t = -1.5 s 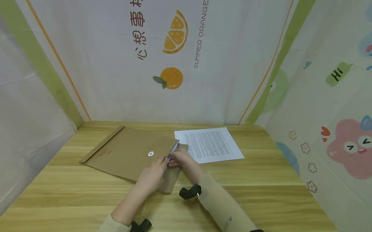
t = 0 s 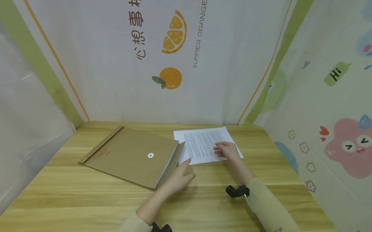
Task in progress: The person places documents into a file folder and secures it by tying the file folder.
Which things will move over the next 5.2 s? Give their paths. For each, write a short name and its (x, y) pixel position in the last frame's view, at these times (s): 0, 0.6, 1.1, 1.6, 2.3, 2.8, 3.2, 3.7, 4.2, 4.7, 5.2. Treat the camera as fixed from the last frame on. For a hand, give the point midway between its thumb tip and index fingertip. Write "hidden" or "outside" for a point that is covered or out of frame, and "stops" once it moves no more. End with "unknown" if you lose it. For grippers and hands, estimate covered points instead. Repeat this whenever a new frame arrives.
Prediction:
white printed document sheets: (207, 144) (208, 145) (208, 144) (211, 148) (213, 150) (220, 141) (214, 150) (207, 147) (191, 126) stops
left hand: (190, 165) (191, 159) (184, 153) (180, 155) (183, 160) (188, 158) (181, 155) (174, 152) (171, 146) (178, 150) (176, 150)
right hand: (214, 145) (230, 145) (233, 144) (238, 146) (241, 151) (251, 146) (247, 145) (243, 140) (227, 140) (205, 149) (214, 145)

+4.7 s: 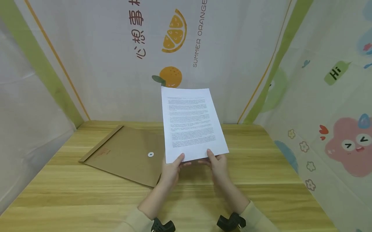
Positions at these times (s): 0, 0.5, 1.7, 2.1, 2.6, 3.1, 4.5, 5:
white printed document sheets: (191, 122) (191, 123) (199, 145) (206, 155) (210, 165) (210, 168) (188, 162) (178, 160)
left hand: (178, 149) (177, 149) (154, 144) (161, 156) (163, 168) (160, 168) (156, 166) (155, 165)
right hand: (205, 148) (214, 144) (231, 150) (237, 158) (240, 165) (241, 167) (216, 164) (196, 159)

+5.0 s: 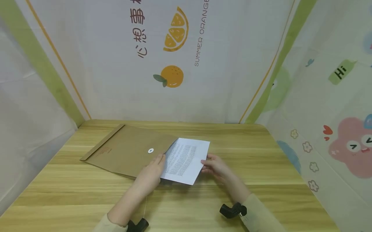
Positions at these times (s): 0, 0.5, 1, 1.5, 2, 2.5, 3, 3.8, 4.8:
white printed document sheets: (180, 160) (176, 158) (175, 152) (177, 149) (175, 147) (174, 147) (175, 147) (174, 147) hidden
left hand: (157, 165) (159, 166) (162, 168) (164, 167) (165, 167) (165, 168) (166, 170) (165, 173) (119, 155)
right hand: (197, 159) (181, 156) (171, 155) (168, 156) (166, 155) (165, 157) (166, 157) (168, 155) (185, 155)

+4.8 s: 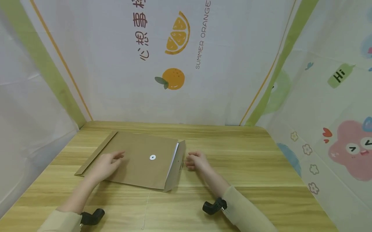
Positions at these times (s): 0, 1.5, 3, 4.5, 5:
brown kraft string-tie file envelope: (134, 159) hidden (167, 144) (188, 154) (187, 158)
right hand: (186, 156) (186, 162) (201, 148) (219, 126) (211, 121)

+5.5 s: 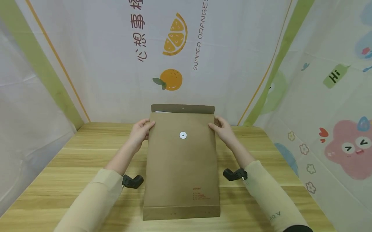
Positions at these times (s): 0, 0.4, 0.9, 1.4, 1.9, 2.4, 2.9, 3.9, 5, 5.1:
brown kraft string-tie file envelope: (183, 160) (182, 160) (182, 162) (182, 164) (183, 167) (183, 168) (187, 171) (188, 172) (191, 171) (192, 171)
left hand: (150, 121) (149, 111) (152, 115) (154, 116) (153, 119) (151, 121) (154, 122) (159, 129) (163, 127) (164, 126)
right hand: (207, 121) (209, 115) (207, 119) (206, 122) (205, 123) (206, 124) (205, 124) (205, 124) (183, 122) (183, 121)

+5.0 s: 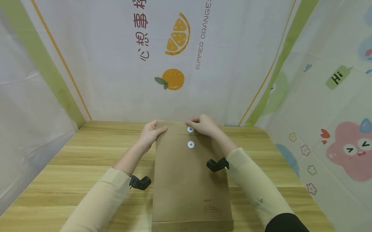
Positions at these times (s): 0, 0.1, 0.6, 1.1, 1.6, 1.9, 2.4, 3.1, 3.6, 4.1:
brown kraft string-tie file envelope: (191, 172) (192, 172) (189, 170) (186, 169) (184, 167) (183, 167) (181, 165) (184, 161) (188, 157) (193, 160)
left hand: (164, 126) (165, 126) (161, 126) (156, 125) (154, 124) (152, 124) (149, 123) (146, 123) (144, 129) (144, 143)
right hand: (185, 122) (184, 121) (183, 130) (187, 173) (190, 200) (199, 169) (211, 172) (221, 173) (226, 159) (229, 151)

